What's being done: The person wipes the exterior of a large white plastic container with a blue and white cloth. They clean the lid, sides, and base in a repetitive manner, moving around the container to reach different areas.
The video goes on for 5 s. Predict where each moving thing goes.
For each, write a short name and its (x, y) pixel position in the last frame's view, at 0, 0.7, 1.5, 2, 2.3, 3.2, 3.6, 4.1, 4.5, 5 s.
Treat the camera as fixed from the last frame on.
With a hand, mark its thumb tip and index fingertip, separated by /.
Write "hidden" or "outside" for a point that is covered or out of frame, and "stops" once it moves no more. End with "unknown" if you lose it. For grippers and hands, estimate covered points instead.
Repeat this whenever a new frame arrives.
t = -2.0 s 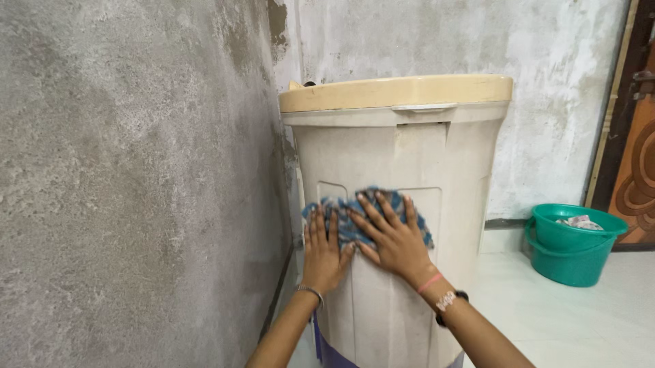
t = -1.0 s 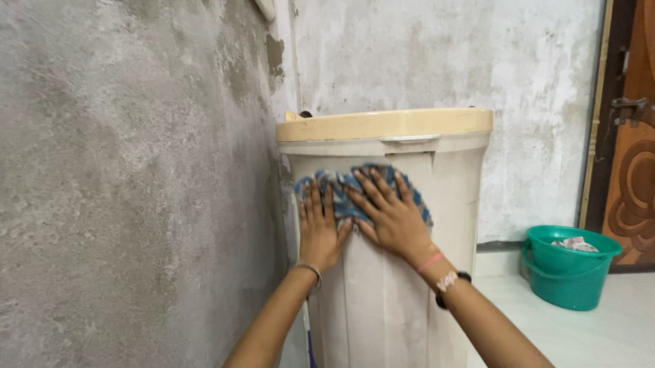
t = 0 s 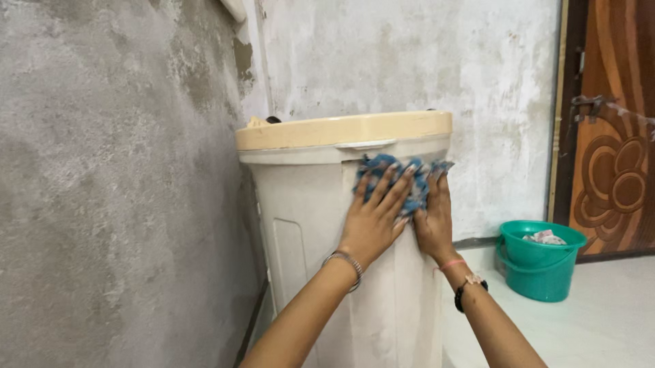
blue and white striped cloth: (401, 182) (418, 148) (350, 150) (311, 143) (308, 138) (380, 135) (343, 134) (351, 115) (410, 118) (379, 188)
left hand: (407, 220)/(407, 177) (429, 187)/(422, 143) (344, 181)/(321, 137) (310, 176)/(279, 136) (307, 167)/(279, 132) (413, 175)/(384, 124) (338, 158)/(321, 123) (376, 137)/(344, 102) (443, 167)/(423, 108) (396, 231)/(377, 178)
right hand: (415, 205)/(431, 172) (426, 170)/(442, 141) (337, 180)/(336, 140) (299, 175)/(286, 134) (298, 165)/(287, 127) (394, 163)/(401, 122) (328, 155)/(336, 108) (366, 137)/(367, 102) (429, 146)/(438, 114) (391, 211)/(398, 171)

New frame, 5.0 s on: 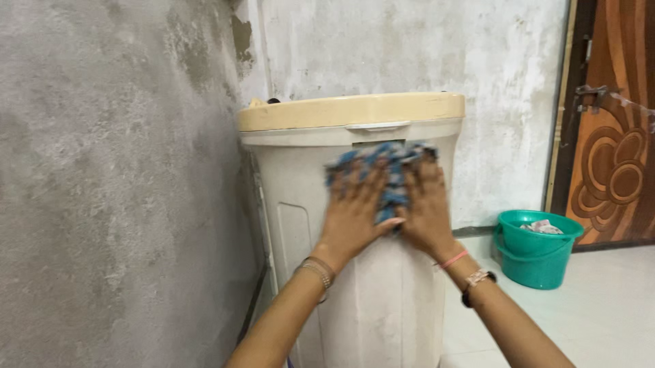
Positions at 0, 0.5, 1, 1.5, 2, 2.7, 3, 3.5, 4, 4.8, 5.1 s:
blue and white striped cloth: (385, 179) (320, 183) (431, 176) (395, 194) (309, 224) (444, 200) (429, 224) (299, 242) (350, 276) (429, 296) (389, 320)
left hand: (401, 224)/(382, 168) (339, 221)/(307, 173) (450, 218)/(436, 165) (412, 232)/(390, 187) (295, 246)/(275, 215) (461, 244)/(454, 202) (443, 269)/(436, 221) (284, 263)/(265, 237) (363, 307)/(336, 266) (441, 345)/(433, 303) (402, 361)/(393, 319)
right hand: (395, 203)/(405, 161) (326, 209)/(319, 172) (431, 197)/(441, 168) (402, 215)/(404, 182) (297, 240)/(295, 224) (422, 241)/(447, 212) (414, 255)/(437, 229) (284, 264)/(280, 238) (347, 297)/(352, 266) (407, 331)/(433, 304) (385, 347)/(411, 318)

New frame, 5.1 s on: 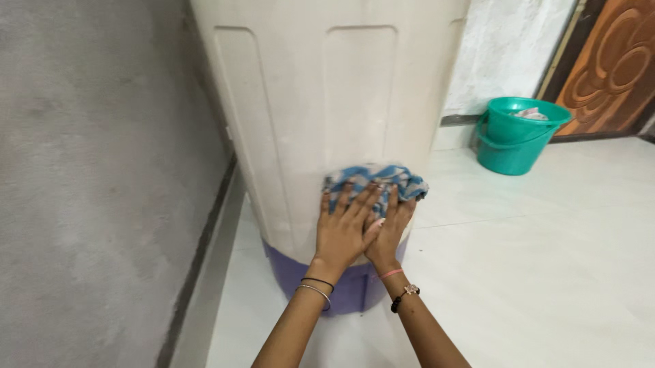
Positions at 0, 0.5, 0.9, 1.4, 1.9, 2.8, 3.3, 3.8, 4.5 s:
blue and white striped cloth: (375, 186) (307, 200) (324, 240) (404, 232) (341, 267) (321, 304) (371, 261) (379, 286) (357, 260)
left hand: (382, 220)/(379, 184) (296, 219)/(278, 197) (329, 263)/(311, 230) (417, 278)/(403, 242) (346, 302)/(336, 269) (325, 327)/(307, 313) (371, 292)/(368, 270) (365, 325)/(370, 302) (355, 302)/(349, 268)
right hand: (367, 210)/(397, 185) (300, 223)/(294, 204) (324, 266)/(324, 242) (390, 273)/(396, 258) (339, 294)/(347, 266) (336, 325)/(325, 313) (376, 271)/(386, 247) (377, 309)/(384, 284) (364, 285)/(375, 249)

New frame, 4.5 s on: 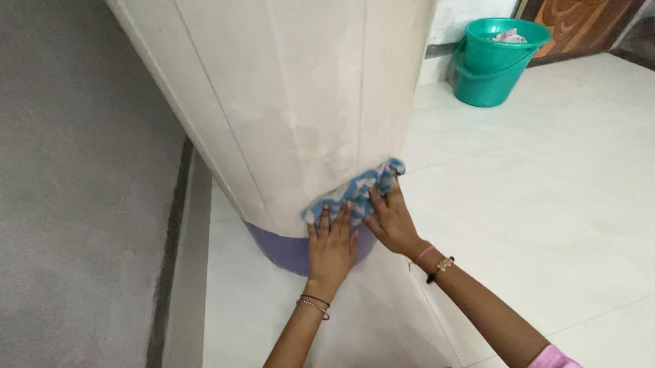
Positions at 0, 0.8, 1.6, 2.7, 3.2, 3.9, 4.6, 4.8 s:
blue and white striped cloth: (354, 194) (364, 152) (348, 90) (357, 43) (367, 16) outside outside outside
left hand: (355, 232)/(348, 202) (365, 190)/(364, 156) (366, 142)/(353, 99) (363, 99)/(354, 47) (373, 61)/(368, 4) outside outside outside
right hand: (363, 216)/(371, 182) (369, 179)/(383, 141) (357, 120)/(366, 77) (365, 79)/(390, 22) (371, 49)/outside outside outside outside

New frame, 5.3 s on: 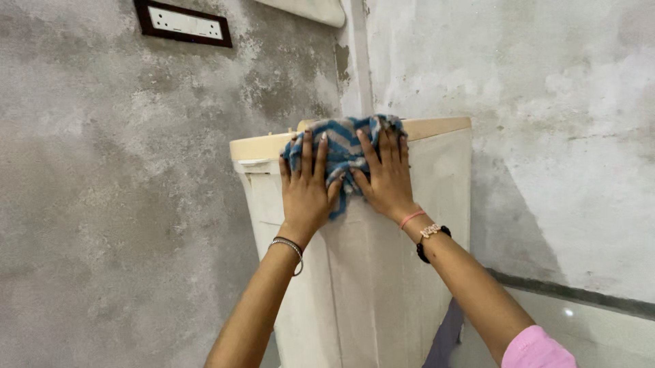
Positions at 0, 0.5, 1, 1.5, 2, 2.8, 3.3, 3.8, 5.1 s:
blue and white striped cloth: (343, 153) (335, 131) (336, 138) (340, 133) (346, 138) (334, 148) (321, 174) (322, 194) (329, 313)
left hand: (341, 178)/(321, 139) (334, 139)/(307, 108) (338, 155)/(311, 119) (342, 151)/(313, 113) (350, 157)/(324, 118) (329, 170)/(306, 132) (322, 195)/(296, 157) (326, 220)/(299, 185) (330, 339)/(318, 300)
right hand: (352, 171)/(361, 132) (345, 144)/(358, 104) (349, 153)/(349, 119) (355, 143)/(354, 110) (358, 147)/(359, 114) (345, 165)/(344, 131) (331, 193)/(330, 159) (331, 212)/(335, 179) (340, 332)/(341, 301)

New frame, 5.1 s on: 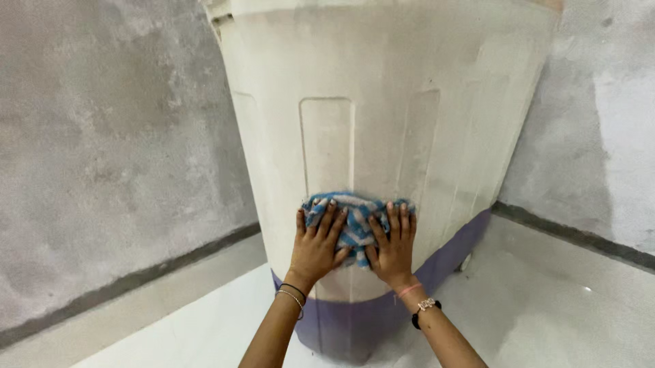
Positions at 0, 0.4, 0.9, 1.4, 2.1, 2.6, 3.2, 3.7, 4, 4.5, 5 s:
blue and white striped cloth: (355, 222) (345, 238) (342, 277) (344, 315) outside outside (382, 325) (385, 264) (379, 245) (378, 206) (390, 187)
left hand: (353, 245)/(345, 208) (341, 262)/(328, 232) (344, 303)/(330, 273) (339, 341)/(333, 313) outside/(321, 367) outside (364, 359)/(371, 338) (372, 298)/(374, 272) (365, 276)/(366, 249) (365, 238)/(361, 207) (379, 219)/(361, 192)
right hand: (364, 241)/(370, 213) (352, 255)/(359, 228) (350, 291)/(350, 268) (359, 332)/(351, 310) outside outside (381, 337)/(390, 322) (384, 278)/(404, 259) (379, 256)/(404, 232) (377, 217)/(403, 186) (399, 198)/(409, 165)

